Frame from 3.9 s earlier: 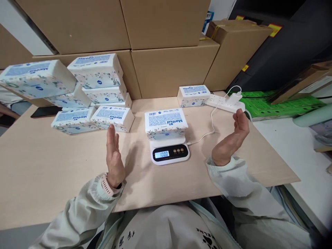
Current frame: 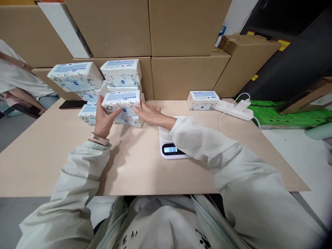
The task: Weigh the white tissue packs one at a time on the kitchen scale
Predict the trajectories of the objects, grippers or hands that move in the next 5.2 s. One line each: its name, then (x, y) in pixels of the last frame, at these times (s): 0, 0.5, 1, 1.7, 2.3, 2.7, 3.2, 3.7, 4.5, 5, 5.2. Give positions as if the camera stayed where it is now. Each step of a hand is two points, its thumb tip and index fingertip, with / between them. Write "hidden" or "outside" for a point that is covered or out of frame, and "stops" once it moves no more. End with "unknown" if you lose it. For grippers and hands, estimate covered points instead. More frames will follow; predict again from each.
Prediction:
white tissue pack: (203, 100) (203, 100) (197, 100) (191, 105) (177, 123) stops
left hand: (117, 106)/(99, 92) (145, 114)/(134, 93) (190, 83)/(190, 92) (161, 97)/(176, 105) (140, 128)/(144, 121) (135, 132)/(141, 126) (135, 132)/(142, 126) (136, 132)/(143, 127) (136, 133)/(143, 126) (136, 135)/(142, 123) (136, 134)/(143, 123)
right hand: (130, 106)/(134, 102) (206, 96)/(205, 94) (220, 89)/(215, 92) unknown

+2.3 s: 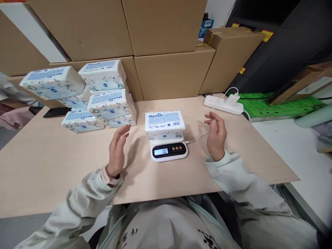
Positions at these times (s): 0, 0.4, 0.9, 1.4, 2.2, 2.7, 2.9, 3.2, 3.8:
left hand: (124, 133)/(130, 125) (119, 138)/(127, 130) (120, 138)/(128, 131) (120, 138)/(129, 131) (120, 139)/(129, 130) (121, 141)/(128, 128) (121, 141)/(128, 128) (123, 139)/(136, 127) (132, 134)/(148, 124)
right hand: (212, 119)/(207, 111) (217, 121)/(211, 112) (217, 121)/(209, 114) (217, 121)/(208, 114) (217, 122)/(207, 115) (218, 122)/(204, 120) (217, 123)/(203, 120) (207, 125)/(193, 121) (181, 129)/(175, 115)

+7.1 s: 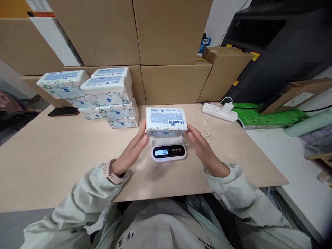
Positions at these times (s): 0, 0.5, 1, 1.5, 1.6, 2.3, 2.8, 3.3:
white tissue pack: (166, 120) (168, 124) (168, 124) (168, 124) (168, 124) (168, 124) (168, 124) (188, 107)
left hand: (149, 134)/(151, 115) (141, 132)/(142, 121) (124, 129)/(138, 120) (126, 130)/(138, 121) (126, 130)/(139, 121) (128, 131)/(142, 124) (133, 118)/(146, 122) (180, 96)/(184, 104)
right hand: (188, 131)/(183, 122) (201, 125)/(195, 119) (211, 125)/(202, 120) (216, 125)/(204, 120) (216, 125)/(204, 121) (216, 127)/(202, 122) (200, 125)/(189, 125) (198, 107)/(197, 104)

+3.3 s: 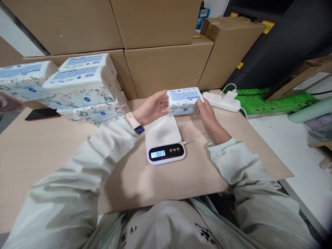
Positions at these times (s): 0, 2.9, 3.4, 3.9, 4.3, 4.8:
white tissue pack: (80, 86) (155, 118) (162, 126) stops
right hand: (197, 100)/(196, 95) (187, 113)/(164, 101) (197, 123)/(192, 110) (200, 127)/(190, 117) stops

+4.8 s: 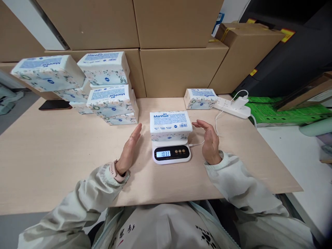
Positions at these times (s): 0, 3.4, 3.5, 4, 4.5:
left hand: (131, 136)/(141, 124) (138, 132)/(142, 119) (130, 133)/(133, 120) (121, 137)/(129, 127) (121, 136)/(130, 128)
right hand: (207, 131)/(197, 121) (205, 124)/(193, 114) (218, 124)/(209, 112) (223, 126)/(216, 114) (224, 127)/(212, 117)

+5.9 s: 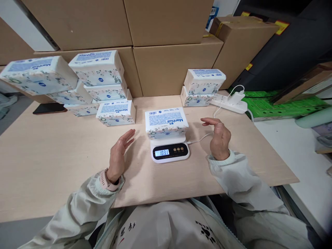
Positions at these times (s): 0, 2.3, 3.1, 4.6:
white tissue pack: (116, 113) (116, 115) (167, 122) (167, 122)
left hand: (119, 138)/(133, 131) (95, 108)/(109, 108) unknown
right hand: (219, 124)/(202, 121) (122, 102)/(120, 108) (202, 118)/(190, 113) (223, 123)/(202, 123)

